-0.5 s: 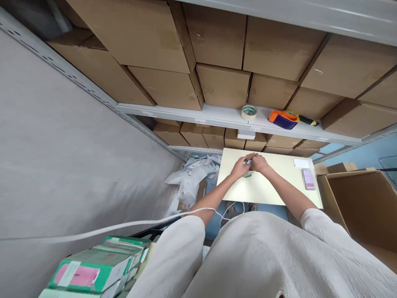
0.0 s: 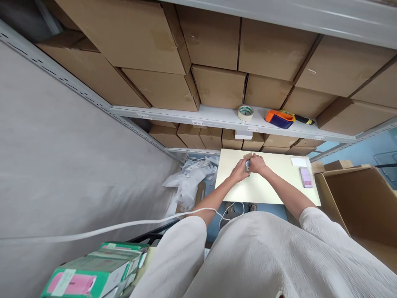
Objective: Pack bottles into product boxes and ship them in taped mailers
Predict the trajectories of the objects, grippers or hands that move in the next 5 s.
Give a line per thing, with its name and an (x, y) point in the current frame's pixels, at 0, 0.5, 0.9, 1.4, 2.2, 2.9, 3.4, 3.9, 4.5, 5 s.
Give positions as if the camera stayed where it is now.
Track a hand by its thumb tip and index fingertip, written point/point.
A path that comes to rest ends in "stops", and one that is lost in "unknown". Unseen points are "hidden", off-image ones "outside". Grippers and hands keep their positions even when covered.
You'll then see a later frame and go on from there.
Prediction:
green product box: (246, 168) (244, 161) (242, 159) (244, 162) stops
pale blue bottle: (248, 164) (249, 155) (257, 147) (258, 154) (251, 156) (251, 160) (251, 160) (250, 160) (253, 156) (254, 157)
left hand: (250, 174)/(249, 159) (246, 167)/(241, 151) (243, 163)/(237, 148) (241, 159)/(231, 145) (241, 160)/(239, 148) (247, 164)/(243, 153) (253, 166)/(249, 155) (251, 166)/(250, 154) (252, 164)/(252, 153) (258, 157)/(252, 151)
right hand: (250, 170)/(250, 162) (248, 160)/(251, 151) (267, 146)/(270, 143) (271, 152)/(271, 154) (264, 155)/(261, 158) (255, 168)/(256, 159) (249, 169)/(250, 159) (253, 162)/(252, 150) (251, 159)/(254, 150) (256, 151)/(257, 142)

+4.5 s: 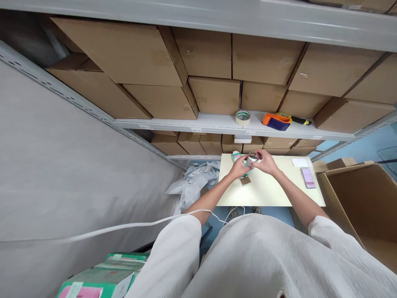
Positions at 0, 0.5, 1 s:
left hand: (252, 168)/(251, 156) (257, 160)/(251, 154) (259, 163)/(252, 153)
right hand: (251, 162)/(253, 153) (255, 154)/(256, 145) (254, 152)/(258, 143)

